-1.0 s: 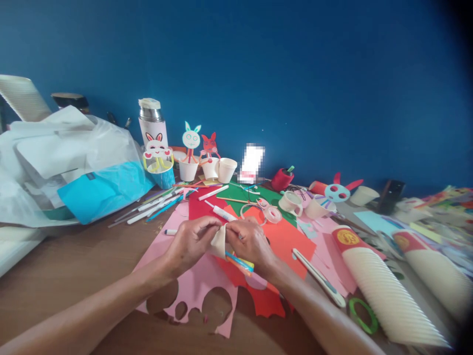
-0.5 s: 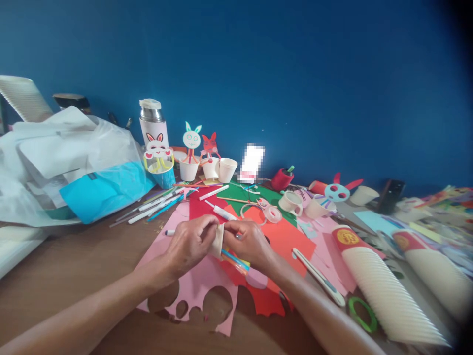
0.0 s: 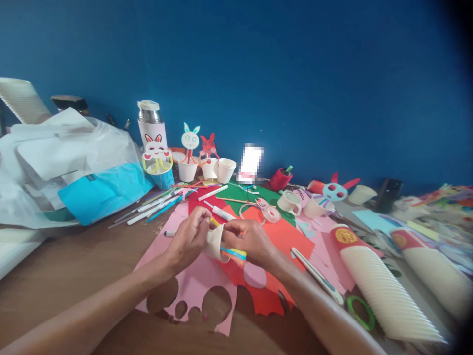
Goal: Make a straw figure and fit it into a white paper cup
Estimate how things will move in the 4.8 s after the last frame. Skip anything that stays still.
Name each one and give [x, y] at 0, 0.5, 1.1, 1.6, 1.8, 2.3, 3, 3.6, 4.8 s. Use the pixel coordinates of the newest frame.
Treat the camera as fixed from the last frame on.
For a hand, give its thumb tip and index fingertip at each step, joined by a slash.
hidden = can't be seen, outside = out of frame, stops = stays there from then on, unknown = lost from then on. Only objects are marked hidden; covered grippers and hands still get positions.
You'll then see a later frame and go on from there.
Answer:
white paper cup: [215, 243] [218, 232] [228, 224] [238, 220] [240, 220] [242, 224] [233, 246] [233, 256] [231, 251]
yellow and blue straw figure: [231, 251] [230, 222] [228, 214] [237, 211] [240, 212] [243, 210] [234, 224] [235, 229] [230, 231]
left hand: [208, 220]/[212, 222] [214, 213]/[212, 217] [210, 211]/[208, 213] [203, 205]/[203, 207] [203, 207]/[201, 209] [205, 210]/[208, 213] [210, 232]/[221, 240] [222, 240]/[219, 253] [220, 242]/[222, 252]
right hand: [228, 234]/[226, 243] [236, 216]/[228, 217] [219, 234]/[243, 193] [236, 229]/[251, 187] [238, 230]/[252, 186] [241, 231]/[249, 189] [237, 253]/[228, 206] [242, 262]/[221, 212] [236, 260]/[222, 212]

